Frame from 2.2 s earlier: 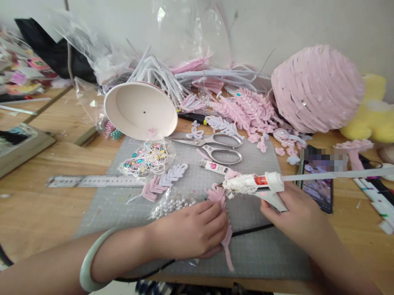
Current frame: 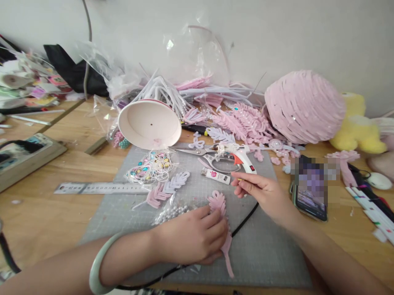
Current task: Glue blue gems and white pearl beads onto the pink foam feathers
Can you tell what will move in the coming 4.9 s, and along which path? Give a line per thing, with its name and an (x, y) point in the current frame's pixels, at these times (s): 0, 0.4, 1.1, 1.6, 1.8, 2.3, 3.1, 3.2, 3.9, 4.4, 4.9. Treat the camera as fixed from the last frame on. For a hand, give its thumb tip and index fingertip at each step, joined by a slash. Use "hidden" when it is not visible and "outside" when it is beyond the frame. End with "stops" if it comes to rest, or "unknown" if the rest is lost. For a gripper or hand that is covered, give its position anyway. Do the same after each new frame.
left hand: (223, 255)/(224, 233) (223, 254)/(224, 232) (224, 253)/(223, 232) (223, 254)/(224, 232) (224, 253)/(224, 232) (223, 254)/(223, 232) (222, 254)/(223, 233) (223, 253)/(223, 232) (223, 253)/(222, 234) (219, 218)/(217, 210) (207, 201)/(207, 200)
right hand: (238, 181)/(228, 176) (228, 195)/(219, 193) (222, 194)/(217, 195) (227, 197)/(215, 192) (224, 199)/(215, 194) (226, 199)/(214, 196) (218, 193)/(219, 199) (219, 193)/(223, 201) (216, 194)/(217, 201) (224, 200)/(221, 194) (221, 199)/(222, 202)

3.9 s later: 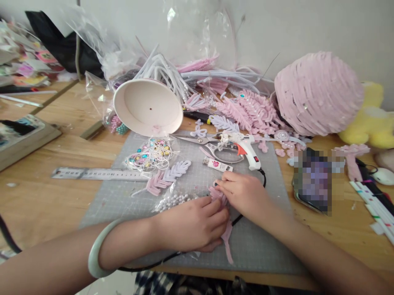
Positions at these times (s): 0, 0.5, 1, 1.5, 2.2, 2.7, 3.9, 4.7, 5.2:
pink feather: (228, 221) (223, 220) (221, 218) (228, 215) (212, 212) (209, 219) (208, 217) (208, 213) (216, 206)
blue gem with white rim: (216, 184) (218, 185) (217, 187) (226, 186) (225, 181) (229, 193) (226, 185) (220, 180) (214, 177)
left hand: (223, 241)/(223, 223) (221, 207)/(219, 200) (208, 190)/(209, 190) (219, 186)/(213, 192) (223, 189)/(220, 198) (229, 197)/(215, 207) (229, 196)/(224, 201) (224, 192)/(212, 195) (220, 188)/(213, 191)
right hand: (218, 184)/(219, 191) (226, 190)/(222, 184) (223, 189)/(224, 192) (234, 185)/(235, 188) (236, 186)/(236, 186) (239, 197)/(232, 199) (235, 194)/(227, 195) (228, 199)/(228, 203) (221, 194)/(218, 193)

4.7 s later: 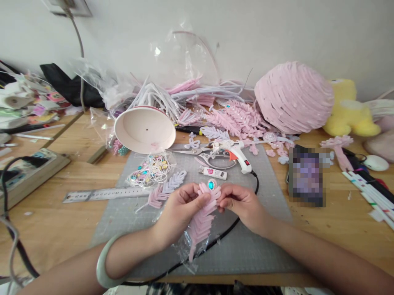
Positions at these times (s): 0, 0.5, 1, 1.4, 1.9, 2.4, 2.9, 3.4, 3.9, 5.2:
pink feather: (203, 216) (210, 210) (227, 207) (230, 206) (230, 210) (228, 208) (228, 208) (224, 212) (223, 208) (222, 208)
blue gem with white rim: (211, 185) (206, 183) (210, 183) (214, 184) (212, 189) (214, 183) (213, 184) (215, 184) (216, 182) (217, 177)
left hand: (214, 195)/(206, 200) (212, 193)/(207, 197) (209, 189)/(208, 193) (209, 191)/(210, 191) (208, 192)/(211, 198) (210, 195)/(209, 193) (212, 198)/(209, 198) (211, 204)/(210, 201) (213, 199)/(210, 203) (212, 198)/(208, 203)
right hand: (218, 201)/(221, 205) (213, 198)/(212, 198) (218, 195)/(214, 192) (221, 193)/(217, 192) (220, 199)/(216, 198) (220, 194)/(216, 193) (220, 194)/(217, 194) (217, 197)/(211, 196) (219, 195)/(215, 193) (217, 200)/(215, 187)

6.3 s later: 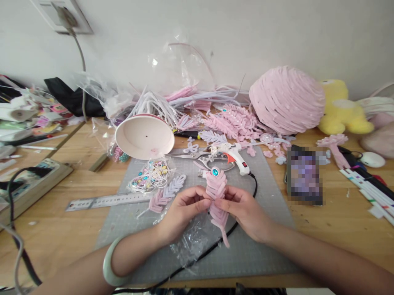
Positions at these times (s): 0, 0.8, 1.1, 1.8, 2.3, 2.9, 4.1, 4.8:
pink feather: (217, 202) (218, 198) (219, 196) (217, 193) (218, 200) (220, 196) (223, 190) (224, 190)
blue gem with white rim: (215, 172) (216, 170) (218, 167) (211, 165) (211, 171) (218, 166) (224, 161) (224, 161)
left hand: (212, 201)/(210, 204) (213, 201)/(210, 202) (212, 197)/(209, 202) (214, 199)/(213, 200) (214, 207)/(210, 206) (215, 208)/(211, 204) (220, 210)/(213, 203) (218, 213)/(213, 209)
right hand: (215, 202)/(212, 195) (216, 200)/(215, 194) (217, 196)/(215, 191) (214, 203)/(209, 199) (213, 209)/(208, 201) (215, 203)/(211, 195) (218, 198)/(214, 187) (217, 201)/(215, 190)

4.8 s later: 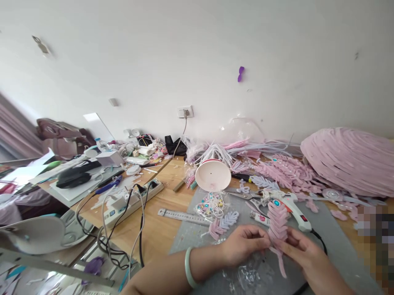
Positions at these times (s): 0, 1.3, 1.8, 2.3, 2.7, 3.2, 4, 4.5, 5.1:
pink feather: (278, 230) (263, 230) (261, 227) (263, 230) (260, 226) (261, 227) (269, 234) (268, 234) (267, 237)
blue gem with white rim: (276, 203) (257, 201) (258, 201) (262, 203) (258, 201) (257, 202) (280, 214) (276, 216) (276, 220)
left hand: (274, 244)/(267, 248) (273, 238)/(273, 238) (273, 240)/(270, 241) (275, 244)/(272, 243) (272, 239)/(269, 240) (276, 247)/(271, 244) stops
right hand: (272, 238)/(269, 231) (272, 236)/(266, 229) (268, 243)/(267, 249) (271, 240)/(270, 245) (272, 237)/(270, 243) (268, 242)/(274, 253) (271, 239)/(271, 242) (267, 246)/(270, 247) (270, 239)/(272, 242)

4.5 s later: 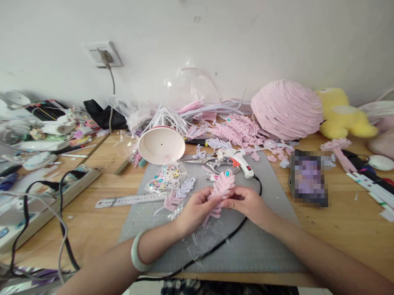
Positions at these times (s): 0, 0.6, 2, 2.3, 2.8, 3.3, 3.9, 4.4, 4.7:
pink feather: (220, 193) (220, 195) (216, 197) (214, 198) (216, 204) (219, 218) (215, 220) (216, 221) (222, 215)
blue gem with white rim: (228, 174) (228, 177) (224, 182) (220, 180) (217, 182) (225, 193) (222, 194) (220, 193) (215, 190)
left hand: (225, 198)/(221, 199) (225, 199)/(221, 200) (222, 195)/(217, 199) (223, 195)/(217, 198) (226, 198)/(226, 196) (231, 206)/(227, 204) (224, 196)/(218, 202) (225, 196)/(220, 202) (222, 193)/(219, 195)
right hand: (220, 203)/(222, 202) (222, 197)/(225, 197) (221, 198)/(220, 198) (223, 195)/(223, 196) (223, 194)/(223, 198) (225, 189)/(223, 191) (222, 193)/(221, 193) (222, 191)/(222, 194) (218, 197)/(219, 195)

